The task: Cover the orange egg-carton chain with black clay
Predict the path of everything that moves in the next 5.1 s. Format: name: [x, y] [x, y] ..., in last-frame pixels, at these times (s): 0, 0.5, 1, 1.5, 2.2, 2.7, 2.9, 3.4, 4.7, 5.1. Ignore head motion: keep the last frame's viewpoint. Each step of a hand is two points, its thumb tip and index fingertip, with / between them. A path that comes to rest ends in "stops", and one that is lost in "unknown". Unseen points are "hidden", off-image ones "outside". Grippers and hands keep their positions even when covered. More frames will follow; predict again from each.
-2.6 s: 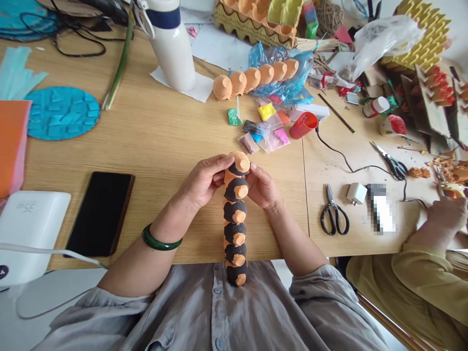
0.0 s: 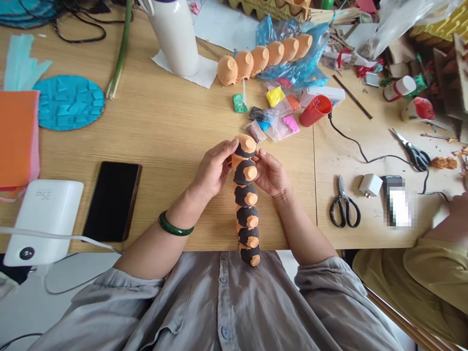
orange egg-carton chain with black clay: [246, 203] [244, 201] [244, 206] [237, 207] [241, 208] [243, 214] [245, 215] [236, 212] [237, 206] [237, 206]
left hand: [239, 134]/[237, 152] [252, 150]/[242, 150] [248, 145]/[238, 157] [239, 134]/[236, 151] [242, 133]/[246, 149] [246, 140]/[253, 152] [248, 142]/[253, 152] [243, 135]/[249, 150] [239, 137]/[244, 148] [239, 135]/[242, 147]
right hand: [249, 148]/[250, 150] [252, 147]/[252, 149] [252, 149]/[249, 152] [253, 150]/[247, 155] [247, 156]/[247, 161] [256, 153]/[254, 170] [261, 150]/[257, 169] [266, 139]/[252, 156] [254, 146]/[253, 151] [255, 148]/[252, 151]

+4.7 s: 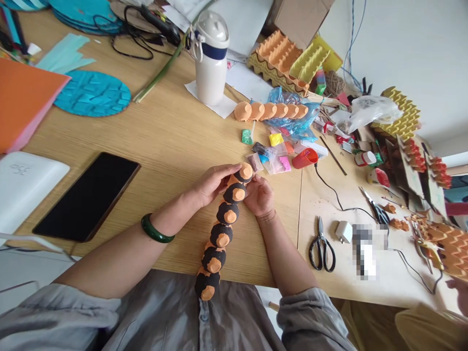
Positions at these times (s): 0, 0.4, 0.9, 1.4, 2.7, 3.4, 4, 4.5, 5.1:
orange egg-carton chain with black clay: [224, 226] [224, 226] [224, 223] [229, 232] [240, 241] [237, 230] [232, 229] [232, 234] [224, 229]
left hand: [243, 163]/[244, 173] [243, 162]/[242, 172] [248, 178]/[250, 160] [243, 181]/[245, 165] [246, 174]/[248, 161] [249, 180]/[247, 165] [245, 169]/[242, 176] [246, 169]/[242, 177] [242, 160]/[238, 172]
right hand: [253, 173]/[250, 177] [252, 176]/[249, 177] [247, 174]/[246, 178] [245, 176]/[245, 182] [250, 171]/[246, 174] [250, 173]/[247, 174] [249, 173]/[246, 172] [250, 175]/[247, 178] [248, 183]/[243, 178]

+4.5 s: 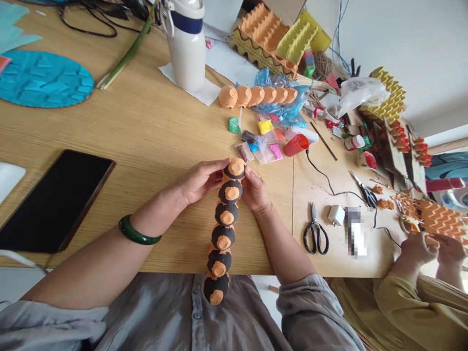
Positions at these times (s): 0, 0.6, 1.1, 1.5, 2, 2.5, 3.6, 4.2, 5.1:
orange egg-carton chain with black clay: [225, 227] [216, 223] [228, 224] [232, 229] [234, 224] [224, 226] [209, 221] [201, 222] [217, 220]
left hand: [234, 158]/[232, 168] [230, 149]/[227, 162] [237, 167]/[233, 171] [240, 179]/[236, 176] [238, 171]/[236, 174] [232, 158]/[229, 167] [232, 172]/[233, 151] [238, 165]/[236, 157] [234, 160]/[235, 154]
right hand: [240, 165]/[237, 169] [237, 173]/[233, 169] [243, 167]/[238, 165] [241, 165]/[243, 170] [252, 155]/[240, 164] [247, 160]/[240, 171] [229, 165]/[227, 168] [230, 172]/[221, 174] [241, 156]/[233, 166]

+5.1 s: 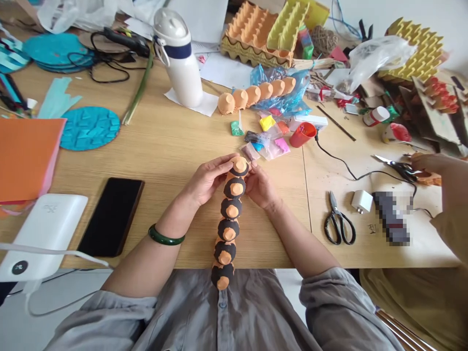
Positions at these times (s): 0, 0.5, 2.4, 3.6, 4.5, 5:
orange egg-carton chain with black clay: [230, 220] [240, 226] [233, 216] [231, 220] stops
small clear bag of black clay: [253, 137] [253, 137] [257, 138] [240, 157] stops
right hand: [244, 158]/[239, 168] [244, 161]/[241, 172] [265, 141]/[272, 137] [239, 167]/[236, 167] [243, 165]/[239, 167] [242, 166]/[240, 166]

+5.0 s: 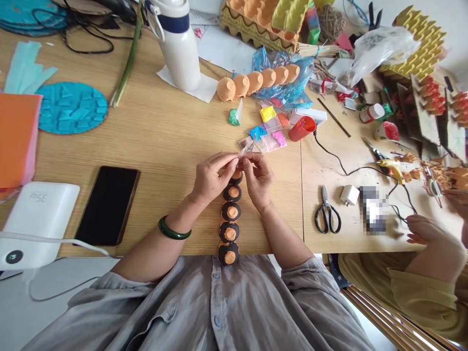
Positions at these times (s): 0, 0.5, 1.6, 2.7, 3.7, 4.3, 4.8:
small clear bag of black clay: [245, 149] [241, 150] [239, 150] [233, 157] [237, 157] [236, 159] [231, 155]
left hand: [236, 159]/[242, 158] [237, 160]/[238, 163] [238, 160]/[234, 165] [228, 144]/[220, 160] [235, 151]/[229, 161] [235, 160]/[227, 167] [229, 146]/[224, 157]
right hand: [244, 160]/[240, 158] [243, 159]/[241, 161] [244, 159]/[242, 157] [247, 156]/[244, 160] [245, 157]/[236, 149] [234, 165]/[233, 161] [239, 163]/[238, 163]

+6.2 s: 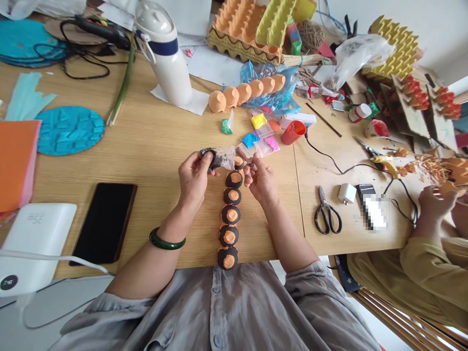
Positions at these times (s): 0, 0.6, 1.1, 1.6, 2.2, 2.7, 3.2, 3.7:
small clear bag of black clay: [219, 158] [218, 158] [218, 157] [221, 159] [226, 158] [231, 164] [231, 171] [233, 176]
left hand: [214, 150]/[210, 160] [214, 149]/[210, 160] [214, 149]/[209, 160] [215, 152]/[210, 164] [219, 152]/[214, 163] [231, 162]/[227, 166] [232, 164]/[231, 169] [236, 171]/[234, 176]
right hand: [253, 147]/[248, 162] [251, 149]/[246, 163] [249, 154]/[244, 155] [239, 160]/[240, 165] [248, 156]/[246, 157] [242, 159]/[246, 172] [243, 156]/[242, 166] [245, 155]/[248, 173]

